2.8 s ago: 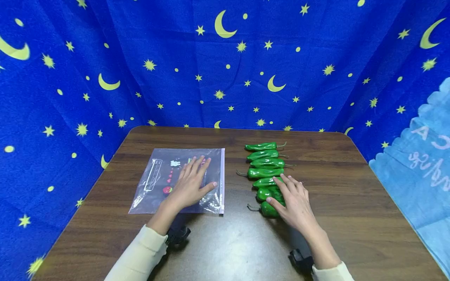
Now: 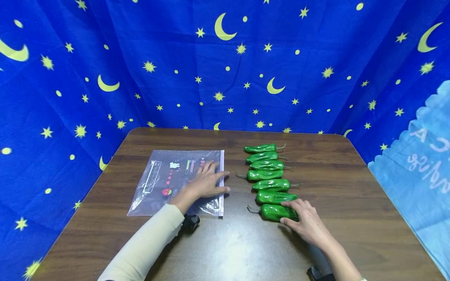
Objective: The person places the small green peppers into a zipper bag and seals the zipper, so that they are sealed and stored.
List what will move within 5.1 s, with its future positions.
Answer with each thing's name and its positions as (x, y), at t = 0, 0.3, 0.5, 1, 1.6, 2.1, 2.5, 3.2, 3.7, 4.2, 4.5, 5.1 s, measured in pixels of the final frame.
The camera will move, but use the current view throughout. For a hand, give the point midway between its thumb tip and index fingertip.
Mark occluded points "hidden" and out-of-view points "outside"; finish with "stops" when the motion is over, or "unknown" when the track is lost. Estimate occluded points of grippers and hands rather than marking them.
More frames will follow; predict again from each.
green pepper: (278, 213) (277, 213) (277, 212) (278, 213) (278, 213) (278, 213) (278, 213) (279, 215) (279, 214) (275, 202) (270, 195) (257, 184)
left hand: (227, 181) (230, 182) (229, 183) (225, 183) (222, 180) (220, 180) (218, 181) (216, 179) (215, 178) (216, 176) (213, 174) (214, 172)
right hand: (280, 212) (280, 212) (280, 212) (281, 213) (282, 213) (282, 214) (282, 214) (284, 216) (284, 215) (279, 205) (274, 197) (260, 186)

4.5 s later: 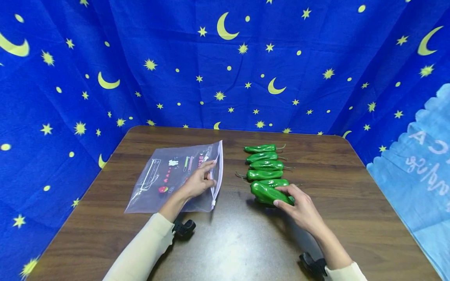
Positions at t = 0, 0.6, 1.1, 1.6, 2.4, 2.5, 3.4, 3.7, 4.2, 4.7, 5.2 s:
green pepper: (270, 194) (257, 184) (246, 180) (240, 174) (237, 171) (236, 171) (226, 167) (224, 167) (220, 166) (217, 167) (216, 167)
left hand: (213, 173) (214, 172) (216, 171) (215, 171) (212, 167) (213, 167) (212, 165) (212, 165) (210, 163) (206, 162) (205, 161)
right hand: (274, 197) (260, 186) (249, 181) (241, 174) (236, 170) (235, 169) (225, 166) (221, 166) (215, 164) (230, 170) (254, 185)

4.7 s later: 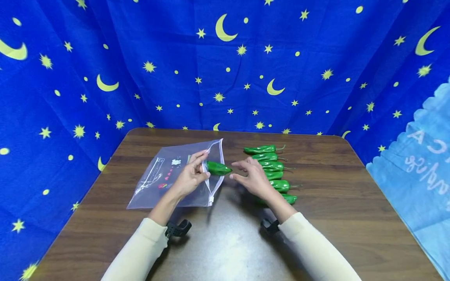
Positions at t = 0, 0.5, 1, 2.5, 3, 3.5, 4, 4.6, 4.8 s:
green pepper: (284, 199) (284, 199) (277, 199) (280, 206) (276, 203) (263, 187) (252, 179) (244, 176) (242, 176)
right hand: (230, 171) (254, 186) (270, 196) (286, 206) (284, 199) (270, 185) (259, 178) (250, 174) (248, 173)

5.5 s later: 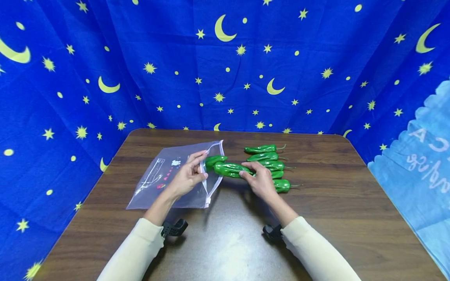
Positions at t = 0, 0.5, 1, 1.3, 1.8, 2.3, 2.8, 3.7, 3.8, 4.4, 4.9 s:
green pepper: (232, 170) (226, 168) (221, 167) (218, 168) (214, 173) stops
right hand: (239, 168) (232, 167) (224, 164) (219, 164) (218, 166) (234, 173) (252, 178) (274, 181) (275, 181) (279, 186) (279, 189)

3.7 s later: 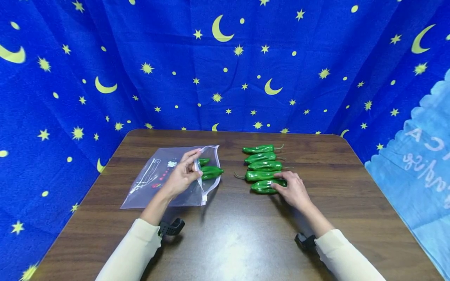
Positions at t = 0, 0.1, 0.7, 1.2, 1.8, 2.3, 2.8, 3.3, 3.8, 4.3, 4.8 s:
green pepper: (268, 187) (269, 186) (270, 187) (270, 189) (260, 184) (251, 179) (244, 178) (239, 177) (232, 177) (224, 178) (219, 178)
right hand: (272, 181) (273, 181) (277, 186) (277, 189) (268, 184) (259, 180) (252, 178) (246, 177) (238, 176) (230, 176) (223, 176)

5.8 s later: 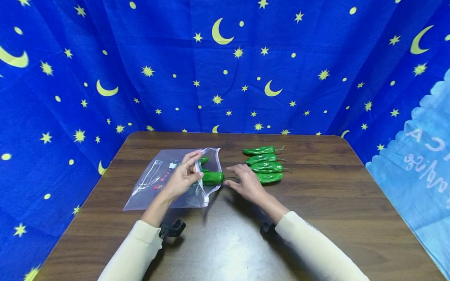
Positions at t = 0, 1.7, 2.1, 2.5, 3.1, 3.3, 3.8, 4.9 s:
green pepper: (268, 178) (264, 178) (264, 178) (263, 180) (256, 185) (255, 186) (253, 188) (236, 183)
right hand: (225, 176) (268, 178) (268, 179) (267, 181) (261, 186) (259, 187) (258, 189) (240, 183)

